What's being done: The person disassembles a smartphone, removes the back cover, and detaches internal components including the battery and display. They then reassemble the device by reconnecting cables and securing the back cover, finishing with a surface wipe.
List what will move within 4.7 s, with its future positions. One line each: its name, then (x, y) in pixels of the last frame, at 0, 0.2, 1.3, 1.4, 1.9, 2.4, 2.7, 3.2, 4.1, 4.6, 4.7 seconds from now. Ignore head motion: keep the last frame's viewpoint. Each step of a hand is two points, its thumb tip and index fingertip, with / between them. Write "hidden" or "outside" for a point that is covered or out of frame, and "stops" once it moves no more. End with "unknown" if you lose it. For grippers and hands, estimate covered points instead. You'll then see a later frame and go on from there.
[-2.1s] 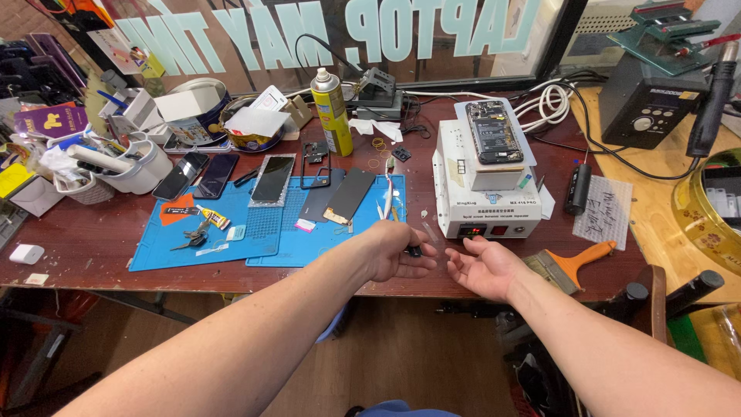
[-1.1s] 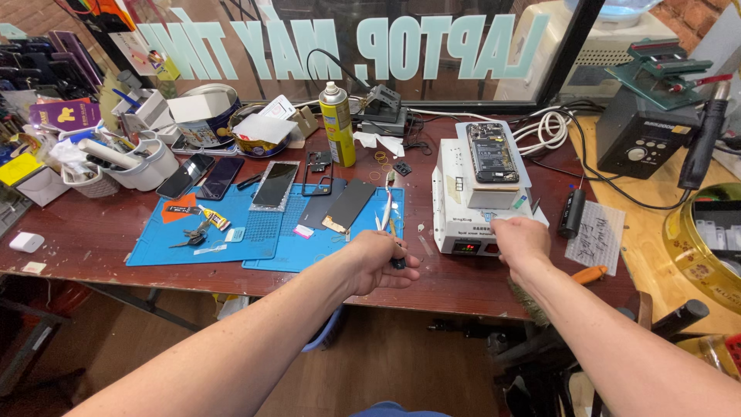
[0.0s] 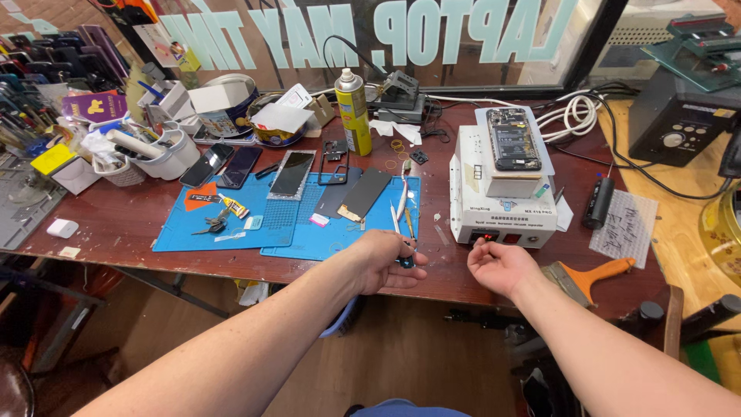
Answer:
opened black smartphone: (513, 139) (513, 139) (513, 139) (513, 139) (513, 139) (488, 136) (478, 126) (481, 122) (500, 139) (485, 131) (484, 129)
small dark razor blade: (405, 261) (407, 263) (407, 259) (413, 250) (440, 213) (443, 167) (450, 172) (451, 166) hidden hidden hidden
left hand: (408, 246)/(415, 247) (407, 248)/(415, 248) (412, 252)/(416, 245) (417, 244)/(420, 238) (435, 212)/(433, 204) (439, 167)/(438, 163) (448, 169)/(447, 166) (445, 148)/(442, 150) (461, 157)/(465, 152) (463, 173)/(464, 146) (464, 174)/(464, 145)
right hand: (489, 243)/(483, 241) (488, 242)/(477, 243) (481, 248)/(477, 250) (481, 243)/(476, 245) (501, 224)/(490, 217) (504, 155)/(524, 137) (471, 157)/(518, 118) (468, 161)/(508, 110) (503, 155)/(510, 130) (471, 158)/(506, 117) (472, 159)/(503, 122)

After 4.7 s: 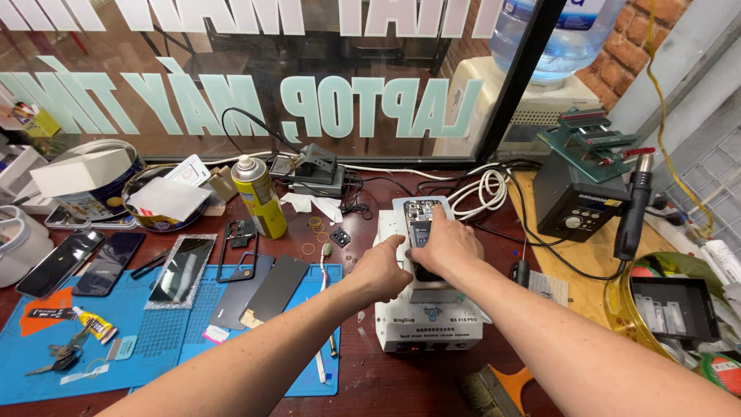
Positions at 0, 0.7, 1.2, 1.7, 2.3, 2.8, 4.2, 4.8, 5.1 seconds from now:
left hand: (404, 276)/(401, 237) (422, 291)/(405, 260) (424, 289)/(407, 262) (425, 287)/(405, 253) (424, 288)/(404, 253) (426, 289)/(406, 252) (418, 291)/(404, 260) (419, 291)/(401, 246) (419, 290)/(400, 232)
right hand: (411, 256)/(440, 211) (414, 247)/(435, 209) (422, 249)/(433, 208) (411, 251)/(433, 212) (410, 253)/(434, 220) (410, 254)/(439, 217) (410, 255)/(437, 224) stops

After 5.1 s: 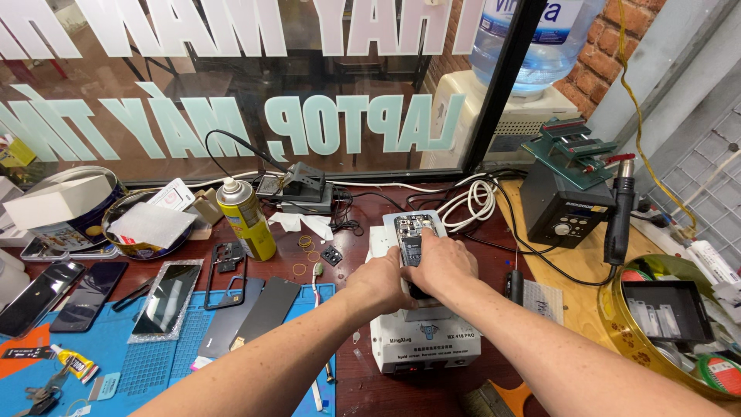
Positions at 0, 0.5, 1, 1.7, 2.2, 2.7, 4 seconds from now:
left hand: (413, 310)/(391, 251) (402, 292)/(392, 248) (401, 291)/(394, 250) (410, 288)/(394, 254) (392, 287)/(394, 257) (398, 281)/(397, 258) (392, 278)/(395, 251)
right hand: (402, 275)/(429, 242) (405, 265)/(431, 230) (409, 265)/(427, 225) (407, 265)/(425, 228) stops

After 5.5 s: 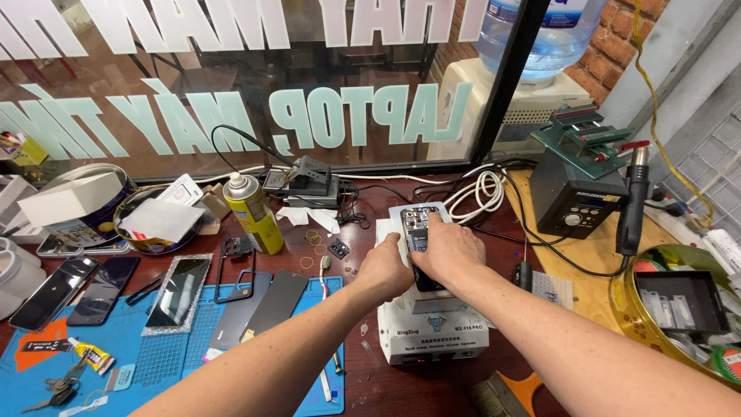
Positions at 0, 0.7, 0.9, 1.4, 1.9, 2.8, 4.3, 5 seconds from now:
opened black smartphone: (418, 240) (418, 242) (419, 241) (420, 240) (421, 238) (424, 234) (423, 202) (407, 194)
left hand: (409, 272)/(392, 232) (408, 275)/(394, 234) (404, 275)/(401, 239) (406, 287)/(407, 243) (408, 276)/(406, 244) (410, 280)/(406, 242) (372, 178)/(387, 200) (413, 202)/(422, 214)
right hand: (415, 256)/(434, 226) (413, 260)/(435, 230) (413, 258)/(435, 225) (414, 258)/(436, 227) (411, 264)/(438, 225) (415, 253)/(440, 223) (463, 223)/(451, 202) (450, 216)/(440, 197)

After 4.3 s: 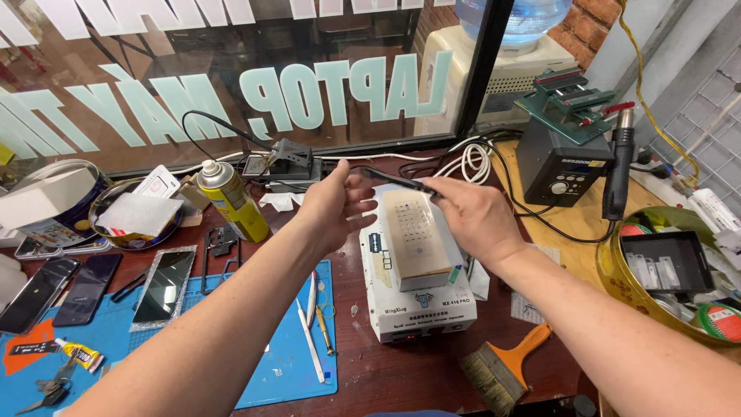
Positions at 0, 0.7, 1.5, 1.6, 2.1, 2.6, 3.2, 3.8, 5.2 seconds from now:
opened black smartphone: (397, 181) (379, 173) (376, 189) (383, 190) (411, 182) (401, 214) (396, 218) (397, 217) (408, 223)
small dark razor blade: (375, 242) (375, 242) (375, 242) (375, 242) (375, 242) (375, 242) (371, 246) (359, 225) (427, 211)
left hand: (345, 158)/(364, 180) (388, 181)/(399, 193) (376, 190)/(381, 193) (378, 191)/(384, 192) (355, 195)/(359, 198) (353, 235)/(359, 237) (374, 249)/(364, 252) (355, 222)/(353, 222) (404, 275)/(392, 243)
right hand: (439, 200)/(426, 179) (425, 194)/(413, 174) (417, 179)/(411, 177) (431, 170)/(410, 184) (411, 198)/(419, 177) (389, 244)/(419, 209) (382, 249)/(423, 219) (384, 248)/(419, 210) (430, 210)/(427, 219)

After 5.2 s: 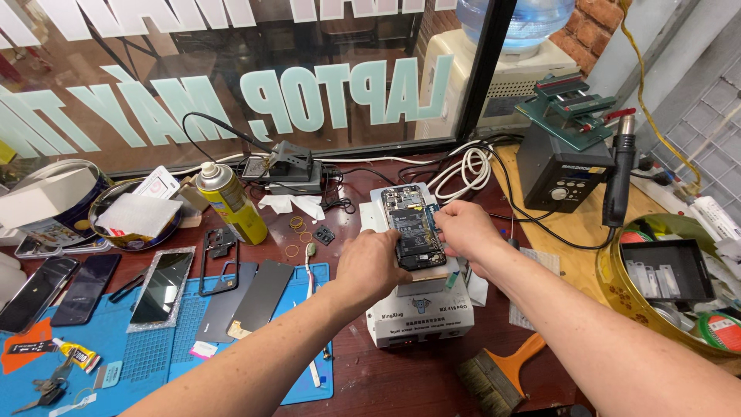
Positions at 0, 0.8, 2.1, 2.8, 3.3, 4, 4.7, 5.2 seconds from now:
left hand: (408, 279)/(396, 246) (410, 273)/(393, 257) (407, 261)/(390, 249) stops
right hand: (435, 214)/(432, 223) (422, 224)/(429, 229) stops

